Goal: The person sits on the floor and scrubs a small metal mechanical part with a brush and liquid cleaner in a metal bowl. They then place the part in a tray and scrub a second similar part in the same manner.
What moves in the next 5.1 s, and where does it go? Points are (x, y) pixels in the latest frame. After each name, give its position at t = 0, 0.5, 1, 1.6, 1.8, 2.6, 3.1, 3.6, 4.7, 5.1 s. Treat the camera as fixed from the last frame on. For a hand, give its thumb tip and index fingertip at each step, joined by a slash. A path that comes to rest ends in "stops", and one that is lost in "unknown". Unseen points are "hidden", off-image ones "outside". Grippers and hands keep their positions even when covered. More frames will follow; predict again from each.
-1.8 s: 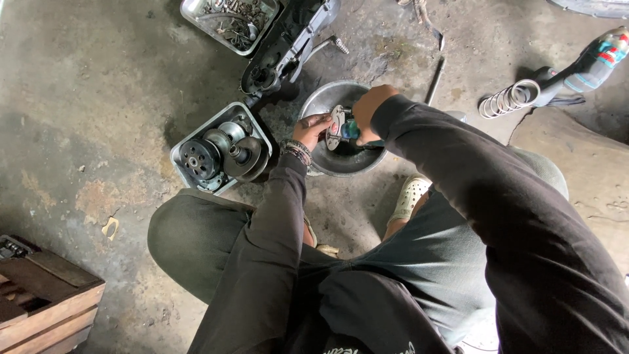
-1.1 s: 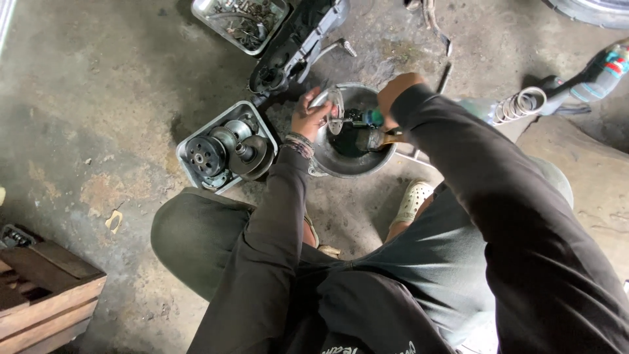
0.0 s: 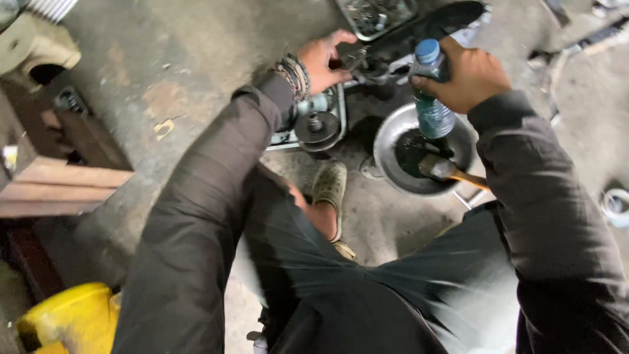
round metal clutch plate with holes: (351, 58) (284, 110) (323, 89) (334, 81) (332, 84) (321, 95) stops
plastic bottle of green cleaner with blue cap: (431, 90) (345, 106) (385, 128) (406, 129) (449, 132) (552, 202) (529, 197) (517, 199) stops
small metal clutch shoe: hidden hidden hidden (521, 233) (521, 233) (521, 233) (518, 232) (516, 231) (522, 232) (585, 249)
left hand: (352, 76)/(354, 41) (281, 118)/(279, 93) (338, 93)/(323, 93) (343, 84)/(346, 82) (386, 74)/(395, 69) (518, 151)/(521, 137) (511, 150)/(516, 139) (513, 145)/(517, 133) (481, 133)/(479, 119) (483, 144)/(481, 130)
right hand: (414, 80)/(436, 46) (330, 105)/(350, 82) (373, 122)/(389, 106) (402, 127)/(417, 106) (443, 123)/(481, 111) (559, 190)/(582, 194) (519, 190)/(554, 196) (495, 227)/(529, 227) (498, 227)/(512, 240) (570, 248)/(566, 255)

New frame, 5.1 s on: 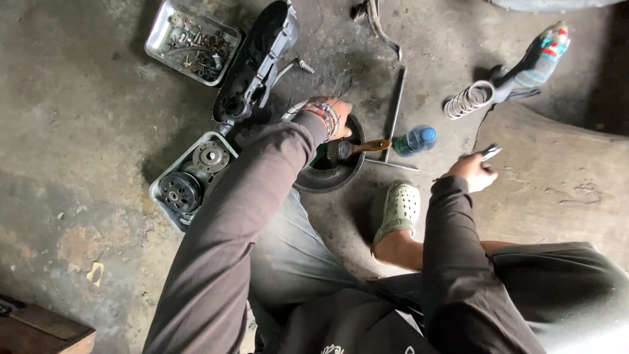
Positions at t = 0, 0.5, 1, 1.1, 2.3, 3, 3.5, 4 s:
wooden-handled brush: (360, 148) (360, 148) (360, 148) (360, 155) (327, 169) (313, 165) (324, 171) (339, 157)
small metal clutch shoe: (487, 153) (390, 123) (276, 160) (280, 158) (300, 162) (313, 156) (311, 161) (306, 164)
left hand: (351, 129)/(345, 116) (348, 111)/(337, 96) (280, 152)/(278, 156) (288, 150)/(286, 155) (292, 154)/(297, 155) (299, 150)/(309, 152) (292, 151)/(296, 150) (294, 149)/(304, 147)
right hand: (478, 160)/(480, 165) (372, 119)/(383, 116) (302, 158)/(312, 159) (339, 161)/(346, 170) (314, 171)/(315, 158) (297, 170)/(292, 162) (310, 174)/(308, 165) (315, 158)/(317, 151)

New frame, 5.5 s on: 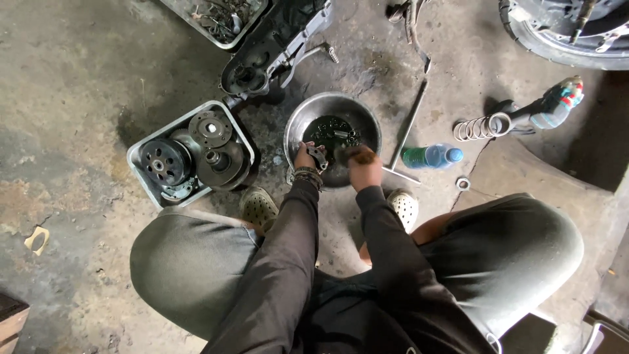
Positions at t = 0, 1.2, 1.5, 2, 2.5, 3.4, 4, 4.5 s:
left hand: (303, 142)/(318, 140) (316, 136)/(322, 142) (314, 136)/(309, 141) (309, 138)/(312, 142) (312, 133)/(319, 137) (313, 138)/(316, 140) (317, 139)/(322, 141) (315, 148)/(316, 138)
right hand: (354, 162)/(351, 157) (347, 159)/(340, 154) (349, 159)/(350, 157) (355, 152)/(355, 148) (345, 147)/(344, 142) (342, 151)/(342, 146) (347, 154)/(348, 147) (334, 156)/(336, 147)

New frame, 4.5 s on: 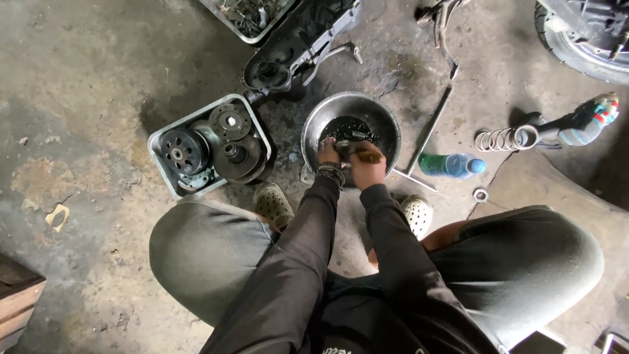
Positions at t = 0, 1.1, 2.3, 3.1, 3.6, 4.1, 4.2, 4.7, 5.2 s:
wooden-handled brush: (362, 154) (377, 154) (362, 156) (366, 154) (363, 151) (355, 144) (351, 151) (359, 160) (353, 156)
small metal clutch shoe: (340, 150) (335, 148) (335, 149) (336, 149) (336, 147) (331, 164) (334, 162) (336, 175) (333, 162)
round metal bowl: (350, 140) (350, 140) (350, 140) (350, 140) (350, 140) (350, 140) (349, 143) (343, 155) (347, 156)
left hand: (329, 145)/(331, 135) (314, 135)/(321, 140) (326, 134)/(326, 138) (323, 136)/(336, 140) (313, 130)/(332, 149) (331, 153)/(333, 159) (331, 152)/(331, 151) (332, 167)/(335, 170) (311, 151)/(338, 158)
right hand: (349, 155)/(352, 147) (369, 154)/(369, 148) (360, 151)/(358, 146) (353, 150)/(353, 145) (341, 145)/(347, 145) (347, 142)/(351, 134) (341, 150)/(346, 139) (348, 170)/(361, 166) (341, 158)/(343, 147)

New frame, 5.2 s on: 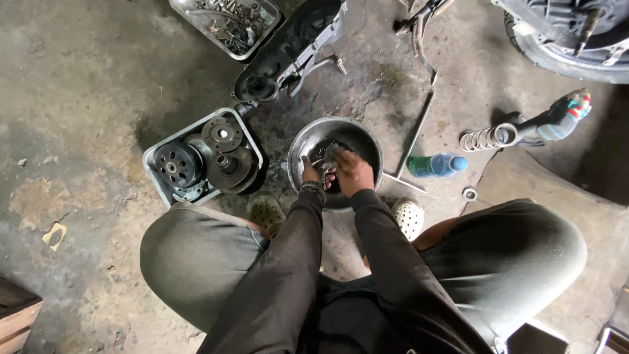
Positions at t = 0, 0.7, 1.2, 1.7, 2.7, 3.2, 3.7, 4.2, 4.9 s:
wooden-handled brush: (343, 160) (350, 168) (355, 170) (361, 168) (362, 161) (361, 162) (361, 164) (348, 164) (341, 173)
left hand: (303, 159)/(331, 164) (308, 151)/(323, 167) (314, 150)/(316, 165) (323, 161)/(318, 165) (330, 177)/(322, 181) (330, 167)/(324, 174) (324, 159)/(327, 168) (325, 174)/(325, 174) (327, 179)/(324, 176)
right hand: (332, 162)/(333, 152) (340, 169)/(340, 161) (340, 166)/(342, 161) (348, 162)/(345, 159) (347, 158)/(347, 156) (352, 161)/(349, 157) (351, 160)/(351, 156) (337, 160)/(340, 157) (326, 169)/(335, 164)

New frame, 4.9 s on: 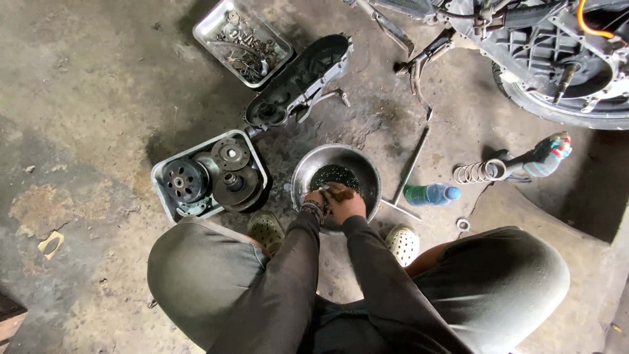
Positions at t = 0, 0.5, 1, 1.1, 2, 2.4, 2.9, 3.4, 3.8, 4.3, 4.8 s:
wooden-handled brush: (339, 195) (350, 192) (361, 189) (348, 186) (350, 177) (344, 188) (340, 198) (356, 179) (348, 179) stops
left hand: (325, 201)/(322, 198) (321, 182)/(324, 185) (331, 198)/(326, 197) (332, 199)/(327, 200) (328, 191)/(331, 197) (317, 184)/(321, 190) (313, 186)/(317, 188) (328, 194)/(327, 196) (328, 193)/(325, 197) (321, 193)/(325, 200) (323, 190)/(324, 195)
right hand: (325, 191)/(334, 187) (334, 186)/(342, 181) (337, 182)/(346, 175) (330, 185)/(334, 180) (336, 181)/(345, 174) (330, 185)/(341, 179) (332, 203)/(341, 199) (336, 185)/(346, 181) (335, 187)/(346, 184) (336, 183)/(346, 180) (337, 191)/(349, 188)

